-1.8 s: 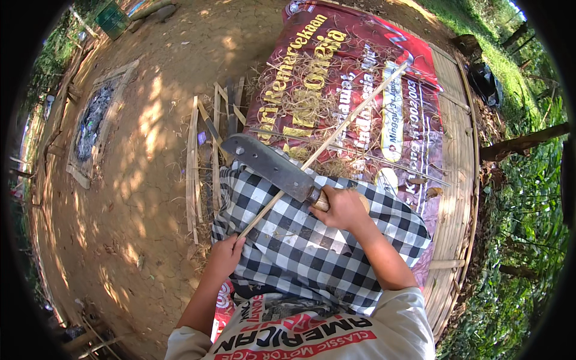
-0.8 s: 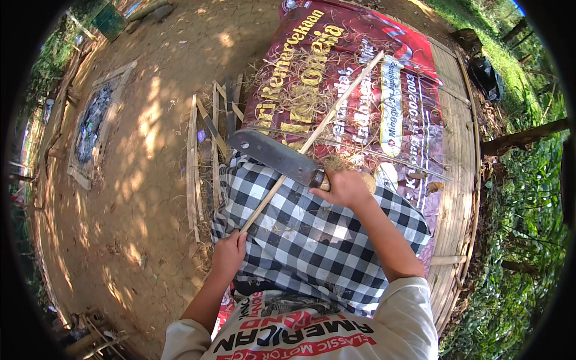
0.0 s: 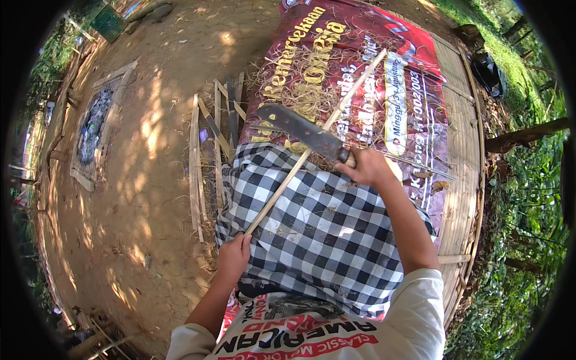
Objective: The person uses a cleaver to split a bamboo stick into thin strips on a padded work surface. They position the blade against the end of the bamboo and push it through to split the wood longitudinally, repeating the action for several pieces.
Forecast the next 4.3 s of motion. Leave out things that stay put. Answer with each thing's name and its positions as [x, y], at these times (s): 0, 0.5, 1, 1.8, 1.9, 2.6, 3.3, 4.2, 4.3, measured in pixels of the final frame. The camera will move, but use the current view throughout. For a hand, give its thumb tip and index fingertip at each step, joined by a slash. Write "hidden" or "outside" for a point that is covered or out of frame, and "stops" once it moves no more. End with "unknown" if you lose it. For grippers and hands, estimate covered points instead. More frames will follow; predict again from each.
cleaver with wooden handle: [315, 139] [305, 148] [314, 134] [320, 142] [335, 127] [339, 154] [288, 190] [361, 149] [365, 153]
long thin bamboo strip: [307, 154] [305, 153] [310, 152] [312, 150] [311, 151] [313, 148] [309, 165] [311, 179] [312, 181]
right hand: [333, 171]/[352, 161] [327, 176]/[344, 164] [333, 164]/[352, 158] [338, 172]/[357, 161] [350, 160]/[369, 154] [362, 179]/[380, 168] [325, 223]/[331, 207] [366, 182]/[356, 182] [359, 189]/[356, 187]

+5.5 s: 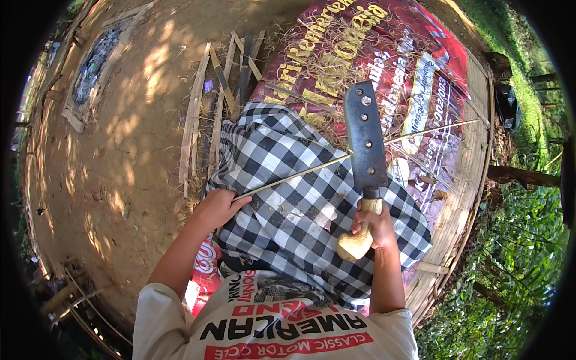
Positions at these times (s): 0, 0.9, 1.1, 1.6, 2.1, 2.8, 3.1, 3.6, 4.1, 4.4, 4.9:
cleaver with wooden handle: [369, 162] [363, 166] [359, 164] [352, 169] [288, 195] [414, 231] [432, 259] [452, 276] [453, 237] [473, 198] [455, 148]
long thin bamboo strip: [324, 166] [328, 158] [328, 158] [324, 158] [327, 155] [404, 120] [367, 133] [316, 236] [333, 255] [326, 233] [283, 163]
left hand: [250, 199]/[230, 205] [250, 196]/[231, 204] [248, 196]/[229, 203] [251, 195]/[231, 204] [251, 193]/[234, 199] [383, 184]/[380, 213] [379, 223]/[382, 239] [354, 291]/[371, 255] [258, 237]/[252, 220] [235, 225]/[223, 214] [232, 211]/[224, 209]
right hand: [357, 213]/[359, 205] [349, 214]/[349, 205] [350, 219]/[349, 210] [335, 221]/[335, 213] [304, 248]/[302, 239] [372, 270]/[371, 265] [377, 284]/[382, 278] [408, 299]/[416, 290] [421, 275]/[428, 268] [442, 236]/[448, 228] [433, 178]/[430, 186]

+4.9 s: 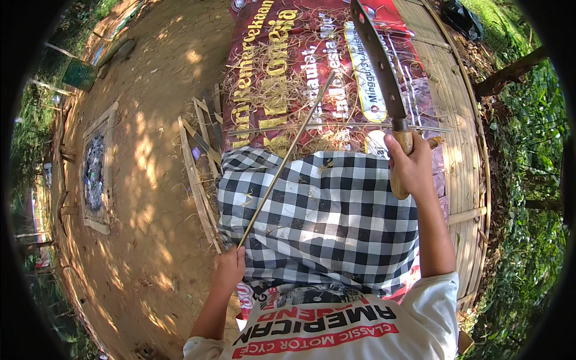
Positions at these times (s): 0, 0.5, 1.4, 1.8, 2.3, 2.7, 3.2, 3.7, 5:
cleaver with wooden handle: [392, 94] [254, 196] [267, 201] [279, 197] [307, 175] [266, 194] [298, 159] [267, 194] [281, 166]
long thin bamboo strip: [268, 193] [266, 204] [273, 201] [273, 204] [276, 203] [272, 197] [278, 195] [272, 195] [273, 195]
left hand: [243, 249]/[238, 250] [249, 250]/[242, 251] [251, 248]/[245, 254] [253, 246]/[246, 254] [254, 246]/[247, 253] [252, 245]/[246, 252] [252, 244]/[246, 252] [251, 244]/[246, 250] [252, 239]/[245, 249]
right hand: [384, 137]/[392, 145] [286, 216]/[300, 198] [300, 211]/[312, 190] [313, 204]/[326, 183] [338, 188]/[349, 167] [298, 209]/[311, 189] [327, 170]/[342, 151] [299, 204]/[313, 182] [312, 182]/[329, 163]

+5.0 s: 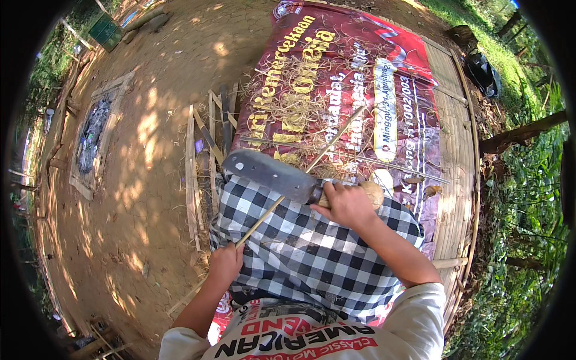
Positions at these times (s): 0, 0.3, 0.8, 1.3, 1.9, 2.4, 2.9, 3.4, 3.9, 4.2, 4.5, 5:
cleaver with wooden handle: [290, 183] [350, 140] [293, 196] [330, 152] [345, 145] [296, 191] [288, 204] [295, 189] [283, 208] [342, 148] [332, 158] [356, 145]
long thin bamboo strip: [273, 208] [277, 206] [274, 208] [277, 205] [275, 205] [265, 210] [264, 218] [261, 219] [265, 220] [269, 215] [266, 214] [267, 205]
right hand: [317, 205]/[336, 190] [361, 174]/[380, 167] [322, 211]/[338, 194] [344, 184]/[362, 172] [353, 180]/[372, 172] [321, 216]/[338, 201] [312, 226]/[328, 210] [318, 214]/[336, 201] [316, 216]/[333, 202] [355, 182]/[374, 174] [358, 179]/[380, 169] [365, 178]/[379, 176]

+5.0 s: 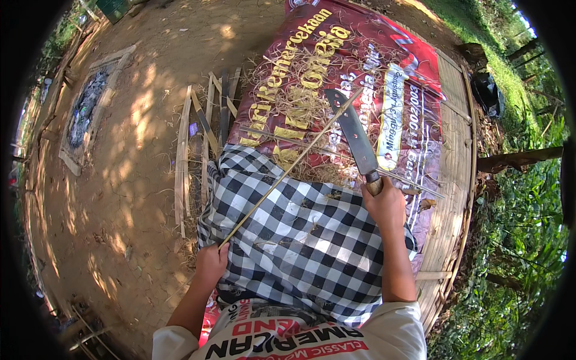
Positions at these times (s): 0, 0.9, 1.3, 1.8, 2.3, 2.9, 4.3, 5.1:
cleaver with wooden handle: [361, 150] [258, 200] [252, 207] [343, 148] [309, 173] [303, 186] [329, 184] [294, 222]
long thin bamboo strip: [261, 201] [255, 202] [252, 208] [255, 206] [259, 205] [265, 201] stops
right hand: [366, 185]/[381, 184] [284, 231]/[297, 213] [276, 232]/[294, 217] [350, 185]/[364, 178] [321, 217]/[313, 210] [310, 231]/[314, 228] [333, 238]/[335, 230] [321, 261]/[321, 256]

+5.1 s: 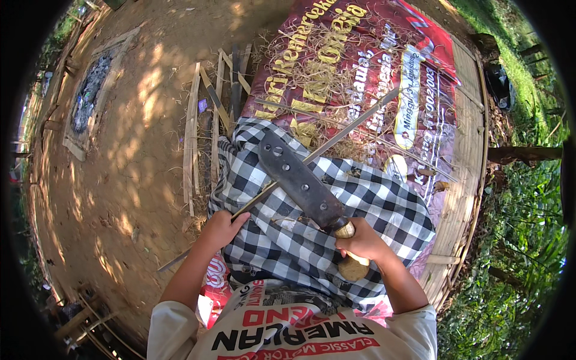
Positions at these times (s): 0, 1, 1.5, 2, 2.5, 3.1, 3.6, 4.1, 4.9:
cleaver with wooden handle: [312, 198] [312, 189] [303, 175] [312, 177] [320, 176] [376, 153] [327, 161] [320, 161] [383, 124]
right hand: [340, 240]/[339, 235] [330, 243]/[332, 229] [338, 212]/[339, 187] [338, 203]/[354, 182] [349, 198]/[368, 181] [394, 182]/[412, 172] [359, 185]/[377, 170] [350, 187]/[368, 171] [389, 156]/[408, 152]

